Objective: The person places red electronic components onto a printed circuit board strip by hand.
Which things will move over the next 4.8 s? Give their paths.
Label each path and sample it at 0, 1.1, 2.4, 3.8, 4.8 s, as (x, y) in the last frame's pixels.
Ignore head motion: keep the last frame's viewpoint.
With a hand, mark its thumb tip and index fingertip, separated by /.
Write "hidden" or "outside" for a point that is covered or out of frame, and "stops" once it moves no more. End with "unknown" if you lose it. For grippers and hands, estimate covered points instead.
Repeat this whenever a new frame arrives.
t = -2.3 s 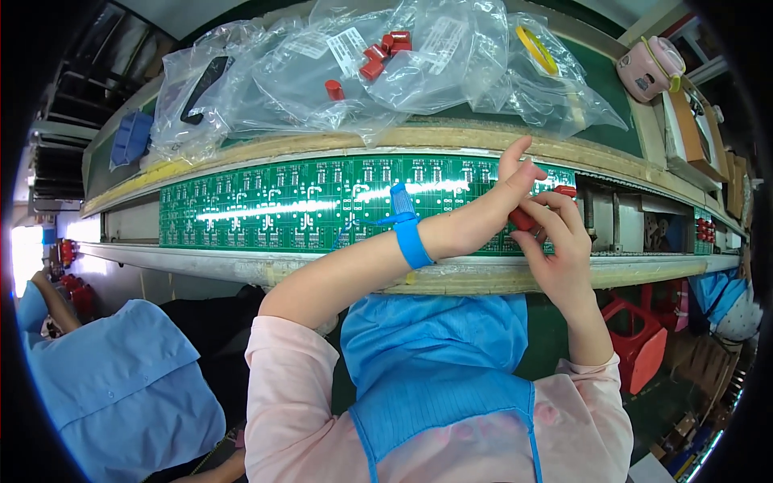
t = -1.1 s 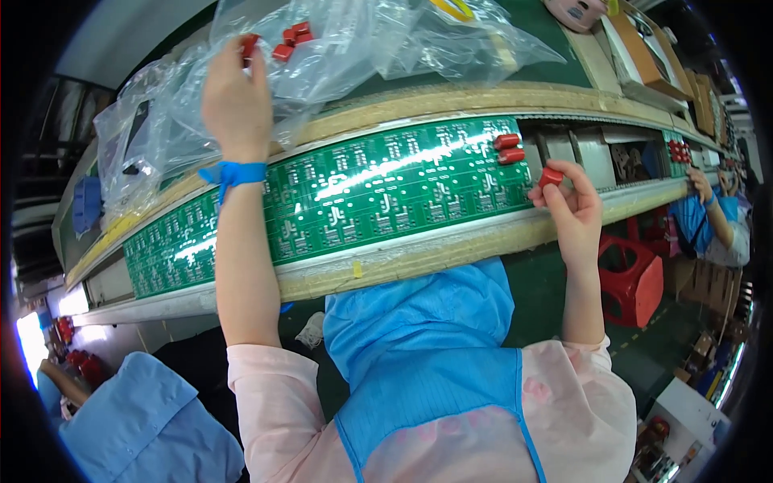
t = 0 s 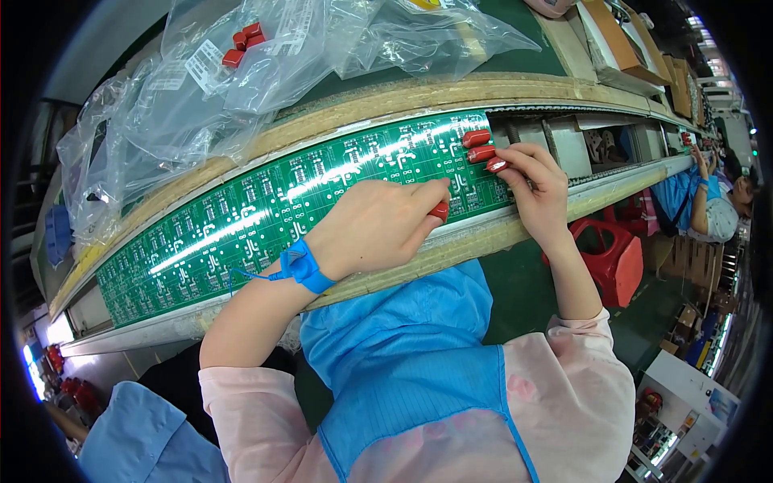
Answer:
red film capacitor: (496, 164) (485, 169) (487, 172) hidden (480, 170)
red film capacitor: (438, 210) (441, 212) (447, 217) (448, 160) (437, 140)
left hand: (434, 219)/(435, 197) (434, 223)/(445, 191) (435, 228)/(451, 194) (436, 250)/(434, 220) (419, 243)/(429, 209)
right hand: (502, 171)/(499, 151) (495, 172)/(490, 158) (491, 179)/(489, 162) (465, 170)/(442, 150) (448, 141)/(428, 133)

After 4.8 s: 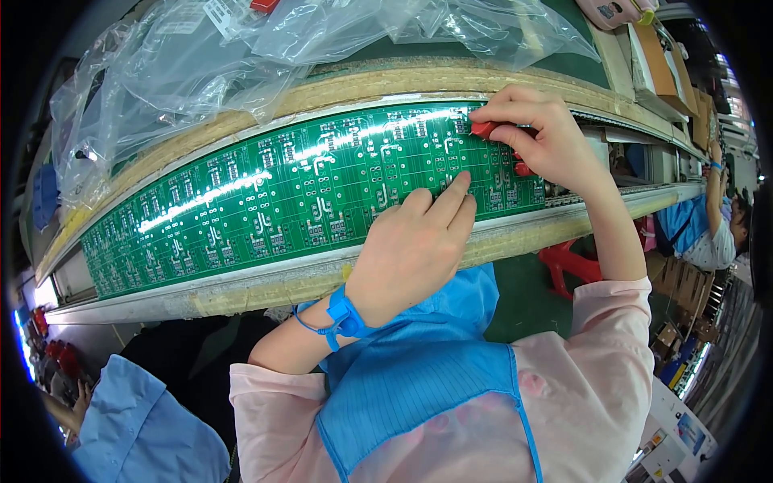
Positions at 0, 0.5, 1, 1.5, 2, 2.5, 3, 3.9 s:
red film capacitor: (484, 128) (473, 139) (469, 139) (477, 134) stops
red film capacitor: hidden hidden hidden hidden (530, 150) (541, 148) (488, 154) (476, 153)
red film capacitor: (263, 5) (263, 5) (263, 5) (263, 5) outside outside (466, 213) (466, 212)
left hand: (447, 234)/(464, 199) (451, 230)/(465, 199) (452, 232)/(466, 201) (468, 203)/(427, 113) (272, 4)/outside (260, 5)/outside (453, 224)/(463, 198) (455, 227)/(457, 199)
right hand: (494, 131)/(476, 119) (492, 143)/(469, 130) (495, 145)/(470, 128) (490, 189)/(475, 128) (528, 162)/(518, 145) (541, 162)/(517, 122) (505, 158)/(491, 141) (491, 162)/(482, 149)

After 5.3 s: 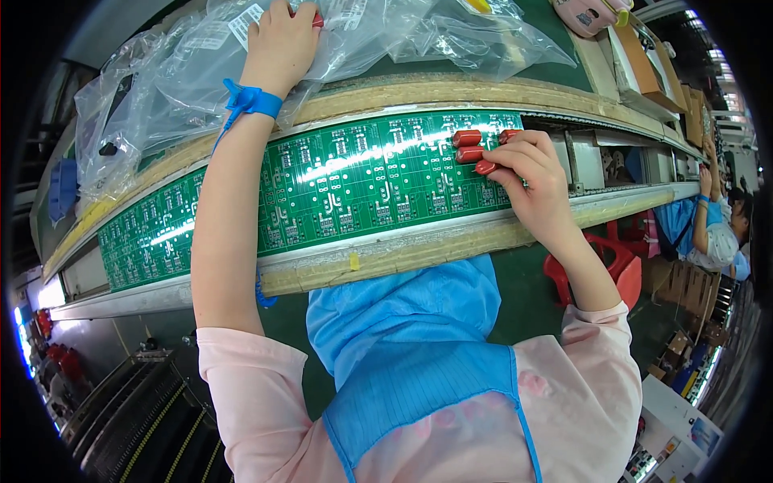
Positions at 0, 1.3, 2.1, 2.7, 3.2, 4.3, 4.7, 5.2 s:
red film capacitor: (486, 167) (467, 173) (473, 172) (473, 172) (473, 172) hidden hidden hidden
red film capacitor: (316, 21) (357, 21) (455, 114) (418, 136) (423, 136) (414, 144) (419, 145) (425, 146)
left hand: (308, 27)/(309, 12) (370, 52)/(365, 7) (375, 165)/(375, 97) (372, 111)/(353, 71) (392, 130)/(366, 77) (390, 133)/(369, 76) stops
right hand: (495, 172)/(491, 154) (478, 187)/(476, 172) (463, 116)/(434, 93) (430, 136)/(427, 130) (438, 139)/(434, 130) (423, 151)/(422, 140) (426, 156)/(419, 139) (430, 157)/(422, 139)

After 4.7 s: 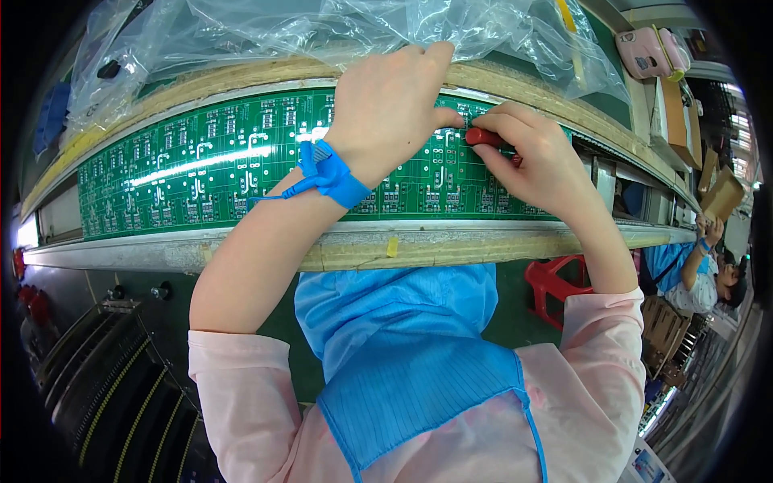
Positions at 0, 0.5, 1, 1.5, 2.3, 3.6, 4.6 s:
red film capacitor: hidden hidden hidden hidden (485, 98) (497, 151) (498, 154)
left hand: (448, 119)/(443, 51) (454, 120)/(447, 56) (456, 118)/(453, 59) (454, 117)/(452, 61) (474, 45)/(491, 32) (453, 115)/(458, 71) (453, 114)/(455, 70)
right hand: (485, 150)/(482, 130) (487, 152)/(485, 131) (486, 156)/(489, 133) (483, 161)/(486, 134) (478, 124)/(477, 66) (509, 157)/(504, 140) (509, 160)/(505, 146)

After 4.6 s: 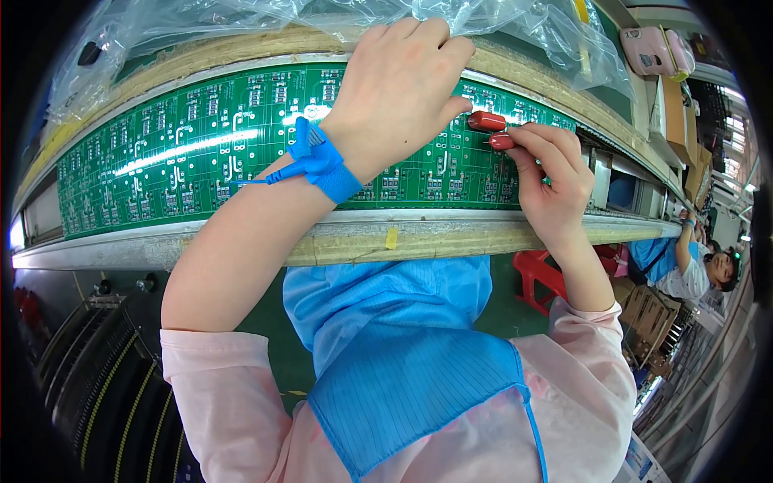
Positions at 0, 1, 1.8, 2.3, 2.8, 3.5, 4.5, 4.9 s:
red film capacitor: (502, 141) (482, 141) (474, 139) hidden hidden (493, 141) stops
red film capacitor: hidden hidden hidden (486, 109) (537, 149) (455, 193) (505, 156) (490, 163)
left hand: (456, 96)/(462, 51) (457, 98)/(455, 62) (462, 97)/(466, 54) (524, 134)/(479, 3) (489, 71)/(519, 29) (450, 100)/(498, 57) (470, 127)/(486, 54) (468, 130)/(481, 59)
right hand: (513, 148)/(511, 133) (489, 152)/(489, 133) (488, 155)/(485, 133) (522, 141)/(508, 89) (535, 164)/(526, 117) (476, 196)/(474, 171) (510, 167)/(513, 146) (499, 174)/(498, 152)

